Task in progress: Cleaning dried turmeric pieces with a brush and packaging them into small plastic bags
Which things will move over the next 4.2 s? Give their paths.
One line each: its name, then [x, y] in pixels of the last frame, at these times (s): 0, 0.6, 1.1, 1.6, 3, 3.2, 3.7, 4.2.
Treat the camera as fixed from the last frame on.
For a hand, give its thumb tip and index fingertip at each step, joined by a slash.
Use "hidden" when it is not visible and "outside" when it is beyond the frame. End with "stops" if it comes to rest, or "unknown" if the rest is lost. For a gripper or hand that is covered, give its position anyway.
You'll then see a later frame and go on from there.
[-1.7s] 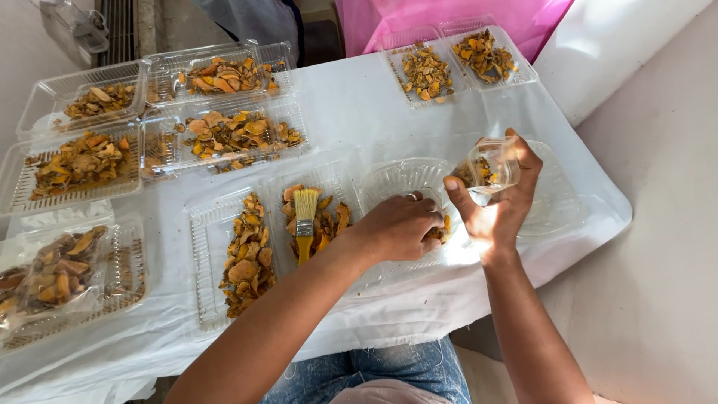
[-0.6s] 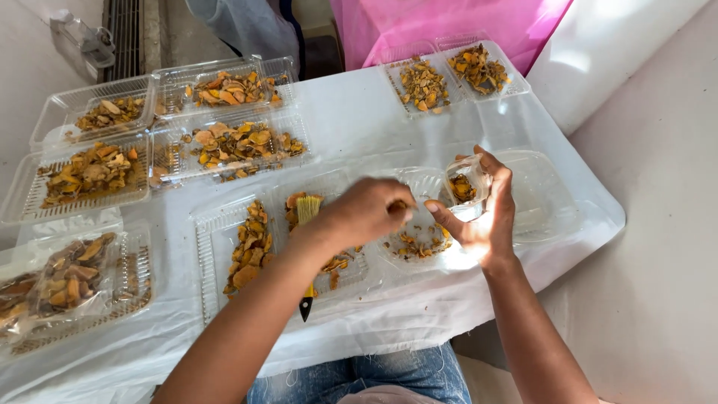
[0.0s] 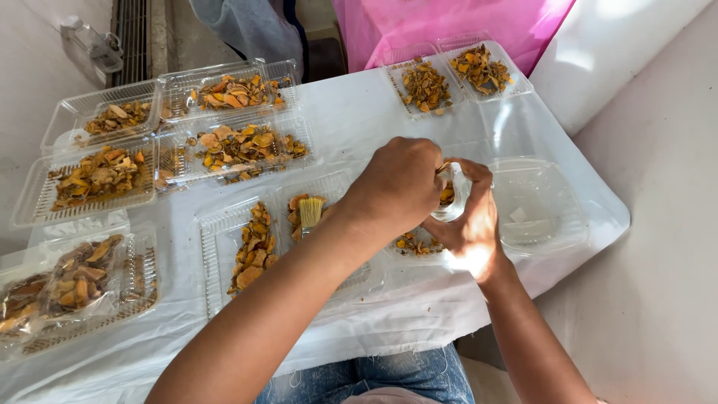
small clear plastic bag: [451, 193] [452, 196] [497, 178] [485, 179] [472, 185] [465, 186] stops
left hand: [433, 179]/[436, 178] [438, 171]/[450, 163] [433, 230]/[443, 215] [437, 244]/[431, 247] [417, 254]/[410, 234] [415, 246]/[411, 240] [402, 250]/[416, 247] [404, 247]/[411, 260]
right hand: [411, 214]/[460, 162] [409, 217]/[453, 163] [451, 189]/[528, 142] [438, 194]/[508, 142] [430, 205]/[490, 149] [427, 209]/[483, 151] stops

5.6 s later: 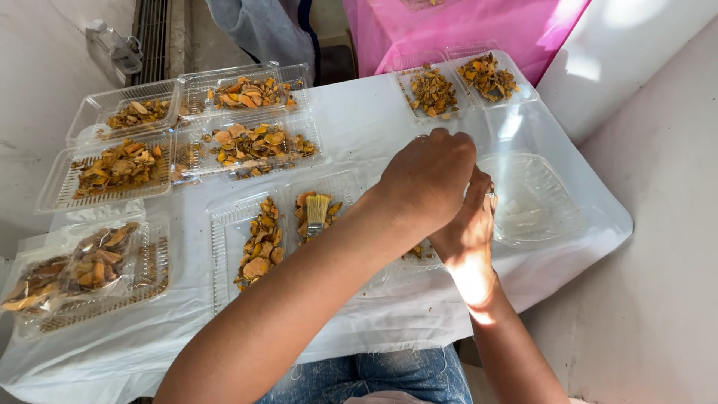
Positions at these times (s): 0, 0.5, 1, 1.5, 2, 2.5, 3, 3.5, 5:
small clear plastic bag: hidden [449, 205] [498, 170] [477, 185] [478, 187] [478, 190] [479, 191] [480, 192] [472, 196]
round clear clamshell container: [485, 208] [485, 208] [485, 208] [485, 208] [454, 202] [455, 195] [456, 195] [460, 197] [453, 188]
left hand: [446, 175]/[453, 172] [446, 165]/[452, 157] [419, 209]/[421, 190] [430, 236]/[419, 211] [427, 227]/[416, 209] [426, 241]/[419, 212] [426, 238]/[425, 216] [400, 227]/[417, 225] [410, 247]/[421, 250]
right hand: [414, 204]/[467, 157] [411, 202]/[462, 156] [449, 185]/[521, 141] [433, 201]/[496, 157] [435, 203]/[497, 160] [435, 206]/[496, 160] [439, 205]/[498, 163] [438, 207]/[499, 161] [433, 212]/[491, 164]

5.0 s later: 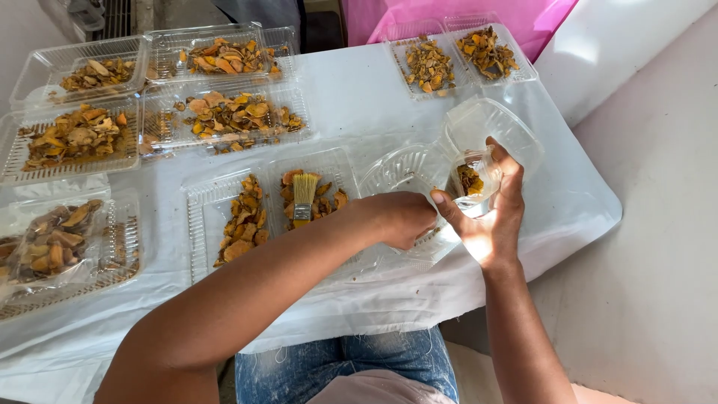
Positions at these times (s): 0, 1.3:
left hand: [402, 232]/[414, 235] [422, 154]/[433, 152]

